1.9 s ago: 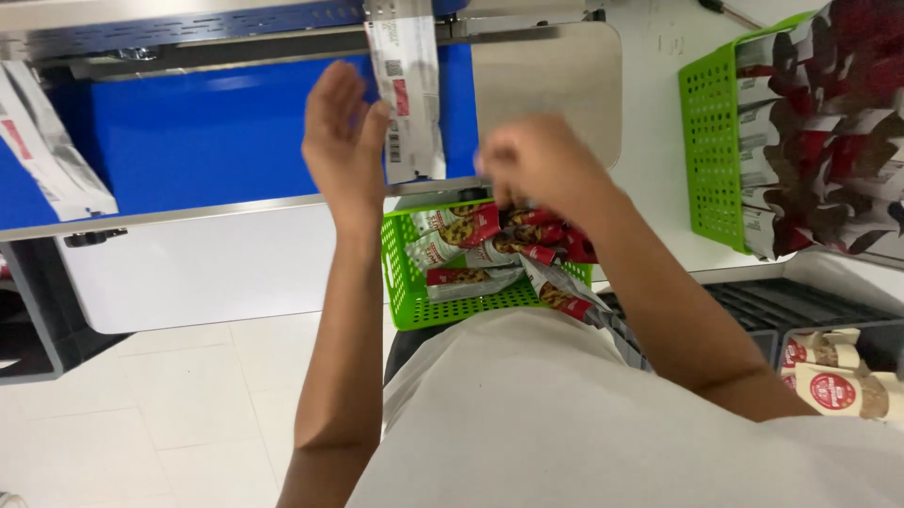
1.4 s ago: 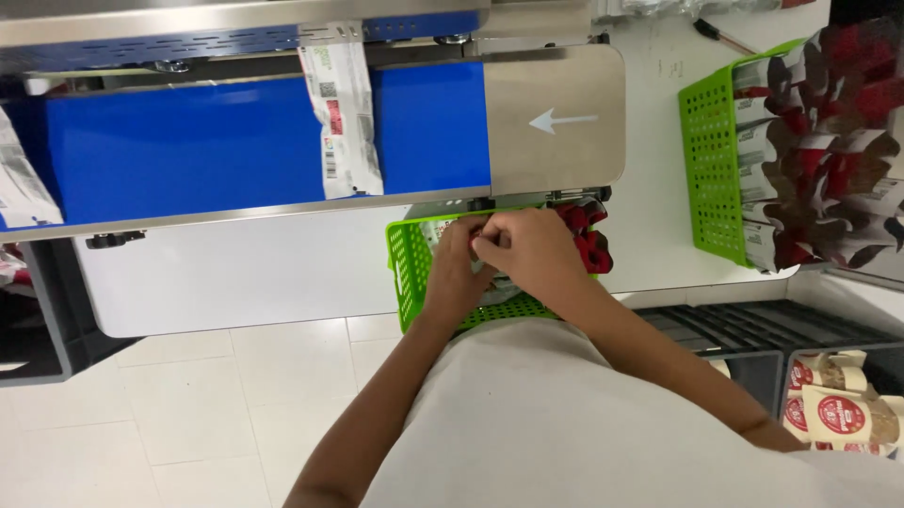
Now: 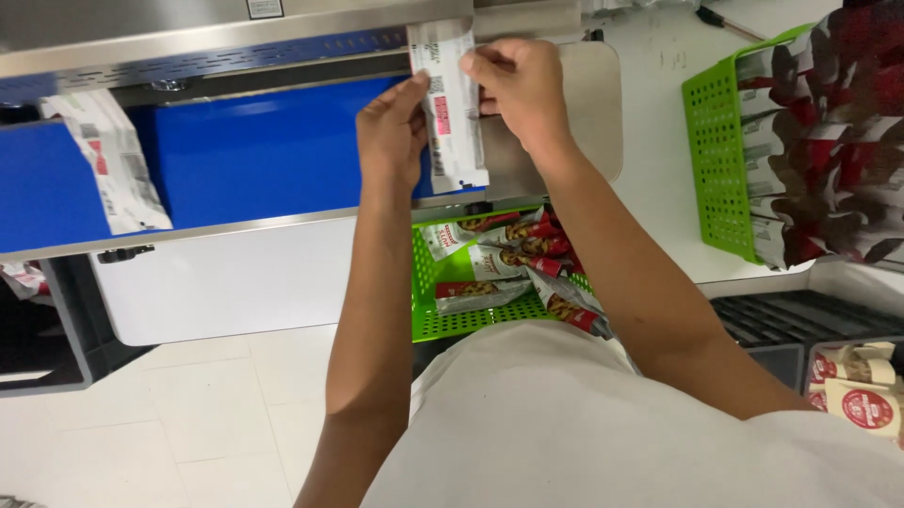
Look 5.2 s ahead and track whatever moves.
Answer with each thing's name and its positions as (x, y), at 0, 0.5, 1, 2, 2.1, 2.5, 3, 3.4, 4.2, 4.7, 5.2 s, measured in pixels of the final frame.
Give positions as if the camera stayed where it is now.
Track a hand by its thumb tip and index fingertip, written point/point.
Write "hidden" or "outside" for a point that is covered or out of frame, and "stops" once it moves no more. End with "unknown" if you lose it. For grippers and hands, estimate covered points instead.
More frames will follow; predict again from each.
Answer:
red and white snack pouch: (451, 107) (105, 167) (105, 167) (105, 167) (105, 167) (105, 167) (105, 167) hidden hidden hidden hidden
red and white snack pouch: (463, 233) (515, 233) (510, 192) (494, 164) (496, 151) (507, 104) (426, 108) (367, 120) stops
red and white snack pouch: hidden hidden hidden hidden hidden hidden (460, 230) (469, 232) (465, 231) (505, 210) (512, 196)
left hand: (425, 79)/(432, 80) (503, 232)/(510, 199) (504, 235)/(496, 180) (493, 137)/(483, 134) (486, 119)/(475, 105) (489, 90)/(491, 92) (392, 105)/(384, 87) (475, 263)/(464, 232) (465, 253)/(473, 222) (469, 196)/(456, 159) (473, 192)/(468, 183)
right hand: (464, 61)/(466, 59) (535, 217)/(542, 221) (526, 195)/(550, 113) (501, 171)/(498, 159) (516, 132)/(508, 148) (528, 74)/(519, 78) (501, 116)/(493, 127) (505, 257)/(505, 237) (484, 301)/(490, 175) (499, 269)/(496, 244) (512, 247)/(508, 209)

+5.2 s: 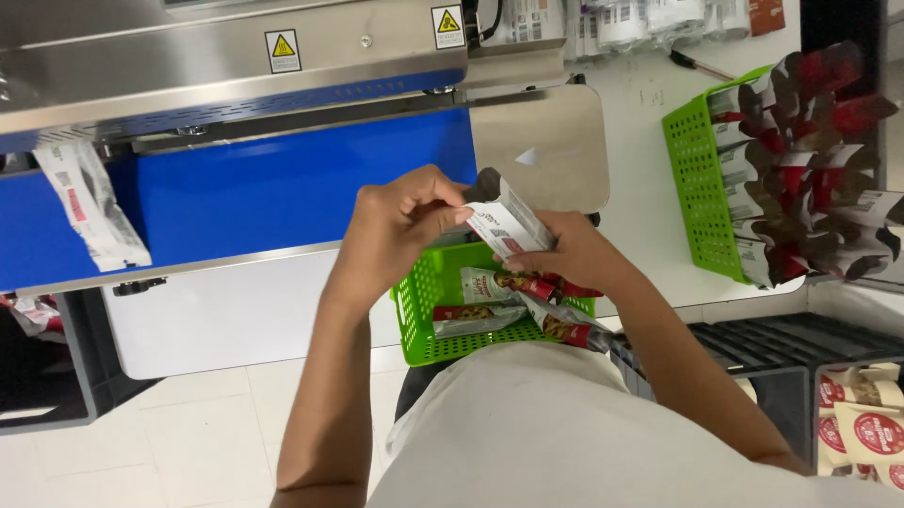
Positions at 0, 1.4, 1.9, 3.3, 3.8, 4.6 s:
red and white snack pouch: (506, 222) (425, 148) (341, 164) (341, 164) (341, 164) hidden
red and white snack pouch: hidden (535, 248) (525, 281) (507, 179) (489, 141) (363, 159)
left hand: (469, 217)/(464, 209) (391, 125)/(384, 119) (530, 283)/(526, 238) (494, 179)/(502, 185) (476, 121)/(469, 119) (451, 265)/(457, 258)
right hand: (508, 269)/(503, 234) (488, 127)/(489, 120) (528, 249)/(537, 256) (510, 181)/(516, 186) (508, 114)/(520, 95) (519, 281)/(491, 255)

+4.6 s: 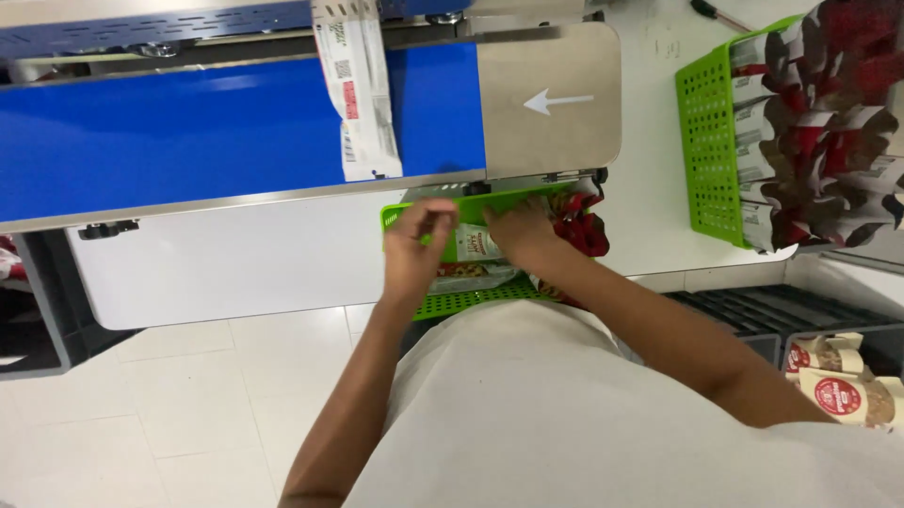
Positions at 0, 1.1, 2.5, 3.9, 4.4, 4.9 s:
red and white snack pouch: (487, 243) (483, 204) (462, 74) outside stops
red and white snack pouch: hidden hidden (548, 266) (546, 243) (524, 217) (547, 196)
left hand: (451, 216)/(458, 208) (486, 175)/(474, 162) (416, 49)/(419, 45) (522, 235)/(525, 226) (510, 213)/(518, 187) (505, 194)/(476, 191)
right hand: (516, 238)/(488, 211) (477, 245)/(487, 189) (487, 35)/(479, 38) (561, 203)/(560, 184) (497, 272)/(492, 227) (556, 196)/(513, 175)

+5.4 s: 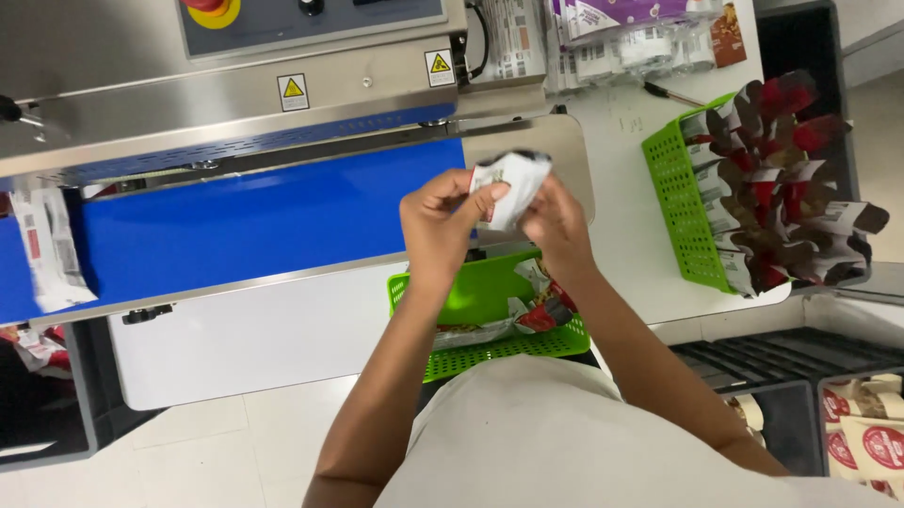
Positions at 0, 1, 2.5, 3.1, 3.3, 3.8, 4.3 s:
red and white snack pouch: (508, 189) (442, 166) (132, 233) (132, 233) (132, 233) (132, 233) hidden
red and white snack pouch: (540, 313) (540, 313) (464, 223) (484, 226) (496, 180) (481, 160) (435, 175)
left hand: (507, 187)/(496, 187) (419, 153)/(420, 152) (471, 213)/(460, 205) (514, 196)/(494, 185) (505, 182)/(494, 184) (474, 142)/(470, 146) (415, 147)/(422, 150)
right hand: (527, 222)/(525, 166) (457, 135)/(457, 137) (470, 279)/(470, 238) (491, 227)/(498, 230) (509, 167)/(503, 177) (512, 133)/(508, 144) (458, 143)/(455, 150)

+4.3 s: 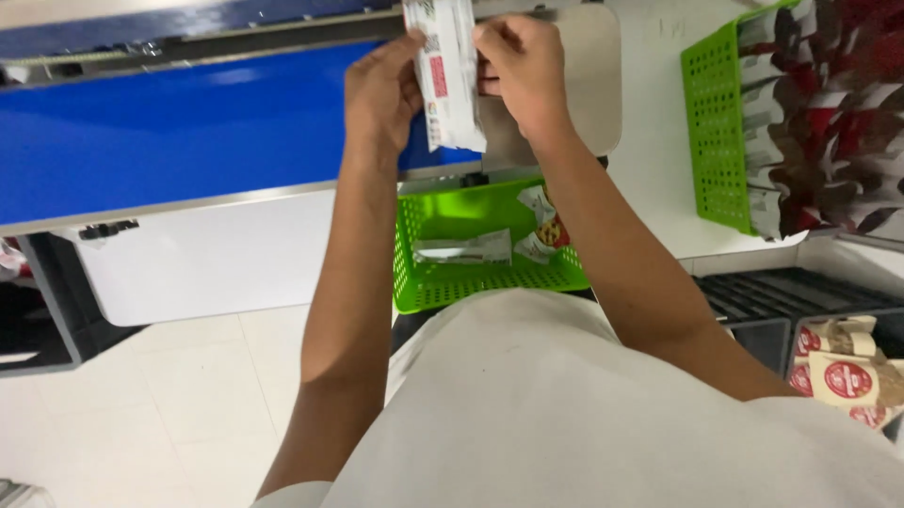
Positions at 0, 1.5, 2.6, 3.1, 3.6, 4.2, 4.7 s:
red and white snack pouch: (445, 73) (178, 106) hidden hidden hidden hidden hidden
red and white snack pouch: (463, 250) (510, 108) (143, 126) stops
red and white snack pouch: (542, 241) (542, 241) (542, 235) (554, 238) (559, 169) (547, 61) (485, 47)
left hand: (420, 35)/(428, 41) (504, 97)/(503, 103) (508, 204)/(516, 195) (539, 227)/(547, 218) (537, 185)/(532, 160) (531, 69)/(524, 76) (452, 27)/(457, 32)
right hand: (476, 32)/(471, 42) (527, 104)/(525, 111) (582, 240)/(589, 221) (593, 250)/(595, 240) (585, 161)/(531, 169) (544, 70)/(534, 91) (494, 22)/(487, 35)

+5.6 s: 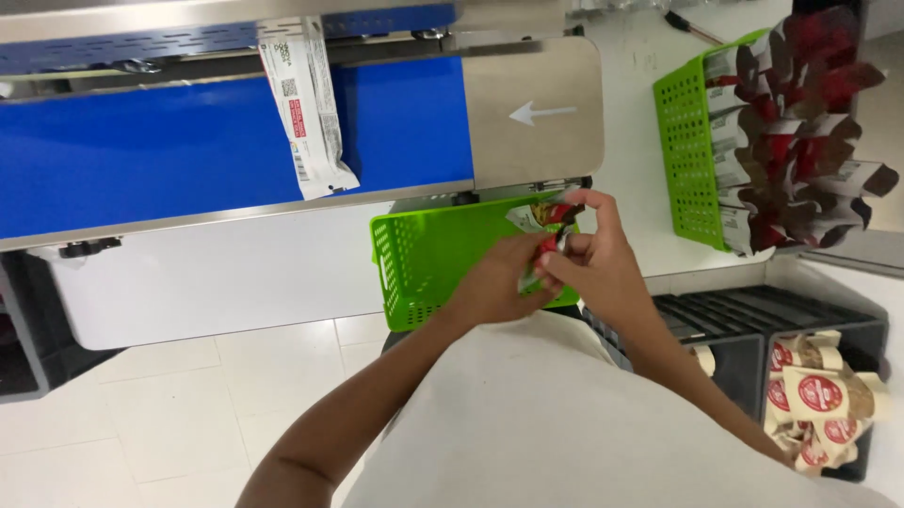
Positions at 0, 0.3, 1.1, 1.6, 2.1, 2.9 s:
red and white snack pouch: (542, 260) (515, 205) (467, 83) (377, 86) stops
red and white snack pouch: (540, 214) (540, 214) (540, 214) (540, 214) (516, 210) (482, 168)
left hand: (557, 293)/(556, 234) (515, 211)/(516, 201) (445, 58)/(448, 59) (399, 164)/(394, 151) (530, 242)/(525, 210) (458, 149)/(472, 146)
right hand: (547, 260)/(568, 201) (517, 237)/(537, 158) (486, 57)/(487, 62) (609, 217)/(596, 204) (513, 225)/(517, 218) (493, 225)/(492, 212)

